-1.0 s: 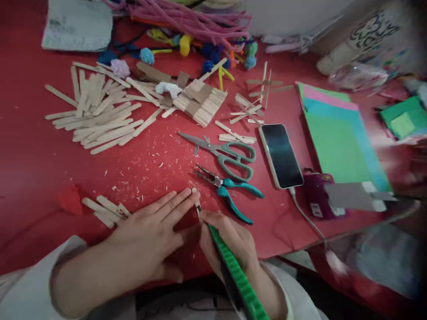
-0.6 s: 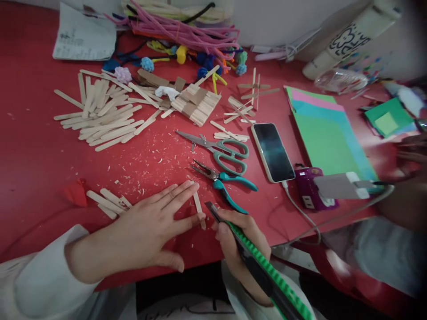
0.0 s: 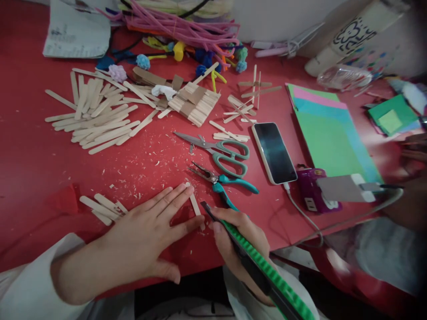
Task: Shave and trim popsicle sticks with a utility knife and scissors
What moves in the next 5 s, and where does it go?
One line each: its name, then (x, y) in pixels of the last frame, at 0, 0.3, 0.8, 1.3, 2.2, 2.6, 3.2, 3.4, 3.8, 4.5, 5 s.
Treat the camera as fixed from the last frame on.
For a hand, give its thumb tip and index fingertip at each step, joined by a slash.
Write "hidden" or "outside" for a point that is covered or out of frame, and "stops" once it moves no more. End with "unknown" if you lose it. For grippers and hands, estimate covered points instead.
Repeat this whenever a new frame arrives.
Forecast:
green utility knife: (258, 266) (249, 259) (238, 249) (240, 253) (231, 255) (231, 242) (223, 240) (227, 244) (243, 260) (235, 254) (228, 252)
left hand: (176, 280)/(204, 216) (177, 283)/(201, 216) (173, 283)/(195, 218) (179, 281)/(199, 218) (178, 283)/(195, 221) (179, 282)/(201, 216) (186, 276)/(198, 217) (184, 279)/(197, 220) (183, 284)/(200, 217) (182, 288)/(196, 219) (182, 289)/(199, 219)
right hand: (217, 220)/(210, 216) (210, 217)/(203, 213) (207, 216)/(199, 212) (210, 218)/(202, 215) (206, 220)/(195, 214) (209, 222)/(201, 212) (206, 215)/(195, 208) (204, 215)/(195, 210) (212, 219)/(205, 214) (206, 220)/(198, 215) (204, 218)/(195, 211)

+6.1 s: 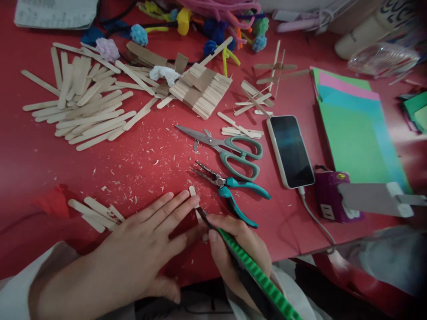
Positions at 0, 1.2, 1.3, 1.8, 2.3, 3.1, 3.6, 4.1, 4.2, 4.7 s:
green utility knife: (251, 270) (241, 276) (240, 276) (245, 277) (244, 275) (247, 282) (260, 296) (249, 279) (250, 279) (240, 284)
left hand: (183, 302)/(202, 224) (182, 300)/(198, 229) (182, 299)/(198, 229) (183, 297)/(200, 227) (182, 296)/(198, 229) (180, 292)/(194, 225) (185, 296)/(201, 223) stops
right hand: (215, 231)/(208, 226) (212, 234)/(202, 229) (212, 235)/(202, 228) (215, 237)/(204, 231) (214, 235)/(202, 230) (209, 229)/(201, 226) (218, 238)/(208, 233) (212, 231)/(204, 225) (212, 231)/(205, 226) (205, 230)/(195, 227)

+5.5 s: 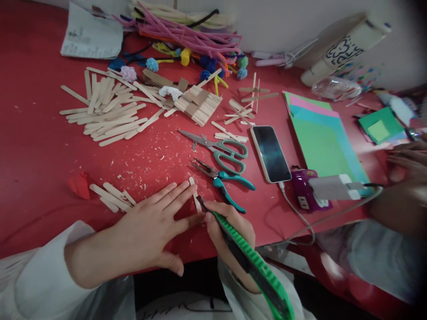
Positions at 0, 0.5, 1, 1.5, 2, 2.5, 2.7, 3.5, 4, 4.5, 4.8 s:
green utility knife: (249, 257) (238, 246) (235, 245) (248, 256) (243, 244) (235, 236) (235, 236) (231, 241) (250, 245) (252, 259) (249, 255)
right hand: (209, 212)/(205, 209) (206, 208)/(198, 206) (204, 208)/(197, 204) (209, 212)/(203, 208) (209, 211)/(203, 207) (210, 212)/(202, 205) (209, 211)/(201, 206) (206, 211)/(200, 204) (207, 205)/(202, 203) (210, 213)/(206, 209) (209, 213)/(205, 209)

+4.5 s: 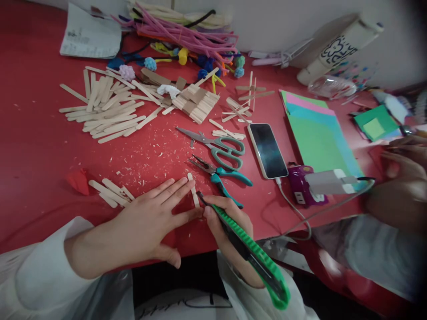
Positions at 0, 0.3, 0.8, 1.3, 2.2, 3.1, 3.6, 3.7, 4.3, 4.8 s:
green utility knife: (248, 250) (245, 246) (235, 239) (243, 244) (239, 239) (238, 239) (229, 227) (227, 225) (242, 240) (235, 237)
right hand: (208, 208)/(203, 203) (206, 207)/(202, 203) (205, 206)/(198, 200) (208, 208)/(202, 204) (206, 206)/(200, 203) (205, 207)/(199, 202) (204, 203)/(197, 197) (203, 202)/(197, 197) (211, 208)/(205, 204) (206, 207)/(199, 202)

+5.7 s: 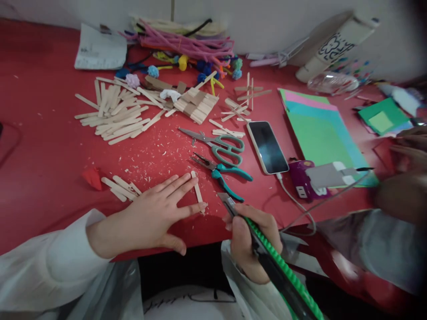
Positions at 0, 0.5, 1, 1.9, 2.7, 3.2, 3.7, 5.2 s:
green utility knife: (274, 261) (299, 249) (294, 229) (294, 229) (283, 234) (265, 224) (260, 224) (262, 219)
wooden popsicle stick: (198, 192) (184, 177) (182, 176) (185, 179) (196, 196) (198, 205) (198, 208) (197, 209)
left hand: (186, 255)/(205, 203) (182, 197)/(179, 162) (175, 172)/(176, 165) (175, 177)/(178, 170) (176, 246)/(199, 200) (182, 253)/(203, 215) (182, 240)/(198, 223) (183, 232)/(196, 223)
right hand: (237, 218)/(237, 209) (261, 205)/(253, 202) (259, 188)/(255, 186) (257, 187)/(253, 185) (237, 196)/(235, 190) (224, 203)/(224, 199) (218, 207)/(213, 204) (220, 210)/(212, 205)

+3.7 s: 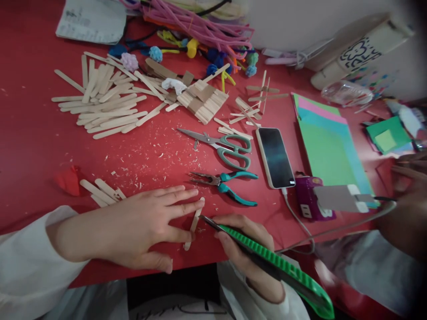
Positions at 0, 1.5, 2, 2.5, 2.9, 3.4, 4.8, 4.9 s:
green utility knife: (270, 260) (274, 257) (285, 286) (265, 278) (260, 276) (245, 276) outside (312, 312)
wooden popsicle stick: (194, 224) (194, 226) (197, 222) (200, 220) (200, 221) (200, 222) (198, 204) (198, 206)
left hand: (173, 265)/(193, 243) (175, 254)/(191, 243) (174, 281)/(202, 231) (176, 292)/(205, 225) (177, 295)/(204, 226) (173, 299)/(202, 228) (174, 279)/(202, 210) (174, 282)/(201, 214)
right hand: (219, 229)/(214, 225) (221, 235)/(213, 227) (223, 230)/(217, 223) (218, 227)/(212, 224) (219, 229)/(210, 227) (216, 232)/(204, 230) (261, 249)/(254, 237) (250, 239)/(248, 228)

